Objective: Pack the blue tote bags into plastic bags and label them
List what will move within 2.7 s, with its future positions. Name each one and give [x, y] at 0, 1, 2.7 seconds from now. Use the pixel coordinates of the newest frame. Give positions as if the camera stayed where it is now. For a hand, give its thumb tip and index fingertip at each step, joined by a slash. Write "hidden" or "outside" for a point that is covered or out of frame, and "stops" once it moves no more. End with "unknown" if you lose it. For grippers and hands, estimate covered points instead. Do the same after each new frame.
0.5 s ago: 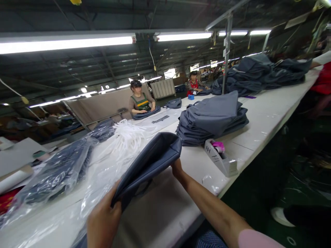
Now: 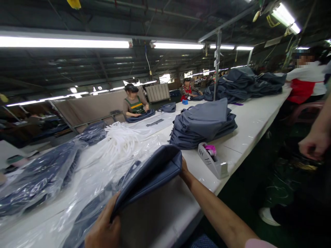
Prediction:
clear plastic bag: [124, 189] [132, 187] [137, 186]
left hand: [113, 212]/[115, 193] [135, 216]/[142, 192] unknown
right hand: [177, 153]/[173, 154] [195, 192]/[194, 182] [188, 207]/[184, 204]

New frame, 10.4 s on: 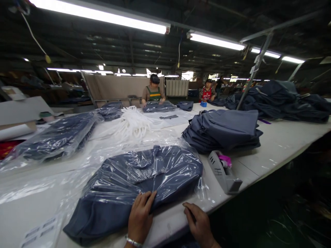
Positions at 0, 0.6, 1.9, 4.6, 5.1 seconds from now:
blue tote bag: [137, 185] [139, 184] [148, 180] [139, 179] [148, 176]
clear plastic bag: [137, 179] [139, 179] [147, 175] [139, 179] [147, 179]
left hand: [143, 211]/[156, 191] [143, 211]/[156, 192] [144, 214]/[157, 191] [202, 176]/[204, 173] [230, 209]/[230, 210]
right hand: [188, 210]/[183, 205] [187, 212]/[184, 206] [169, 207]/[163, 211] [178, 188]/[168, 183] unknown

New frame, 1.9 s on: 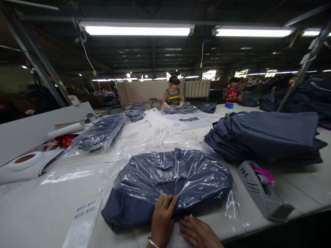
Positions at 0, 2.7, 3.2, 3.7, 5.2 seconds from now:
blue tote bag: [168, 183] [161, 180] [169, 179] [178, 177] [156, 174]
clear plastic bag: [168, 178] [161, 180] [168, 182] [178, 185] [160, 181]
left hand: [164, 217]/[178, 196] [230, 189]/[232, 186] [273, 241]/[272, 241] [137, 208]/[133, 193] unknown
right hand: [191, 216]/[184, 219] [202, 198]/[190, 190] unknown

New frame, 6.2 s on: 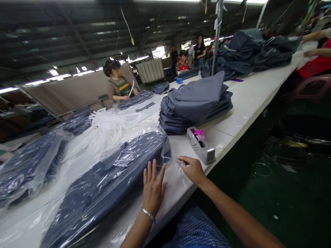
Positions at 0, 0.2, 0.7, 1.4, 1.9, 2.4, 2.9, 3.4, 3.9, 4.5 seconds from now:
blue tote bag: [109, 186] [106, 190] [108, 189] [110, 170] [106, 169] [106, 167] [104, 165] [94, 165] [89, 167] [99, 169]
clear plastic bag: [114, 187] [112, 191] [113, 189] [114, 175] [111, 174] [111, 174] [109, 172] [102, 173] [100, 175] [106, 177]
left hand: [165, 182]/[165, 165] [148, 181]/[150, 164] [135, 186]/[145, 167] [120, 163]/[125, 141] [119, 160]/[122, 140] [115, 158]/[120, 140] [114, 155]/[118, 137] [107, 153]/[113, 136] [100, 151]/[103, 135] [109, 164]/[113, 145]
right hand: [181, 162]/[176, 159] [181, 159]/[178, 155] [181, 152]/[179, 148] [148, 169]/[144, 166] [152, 166]/[152, 168] [158, 170]/[158, 173] [126, 193]/[117, 190] [124, 189]/[125, 190] [142, 181]/[141, 183] [139, 166]/[134, 160]

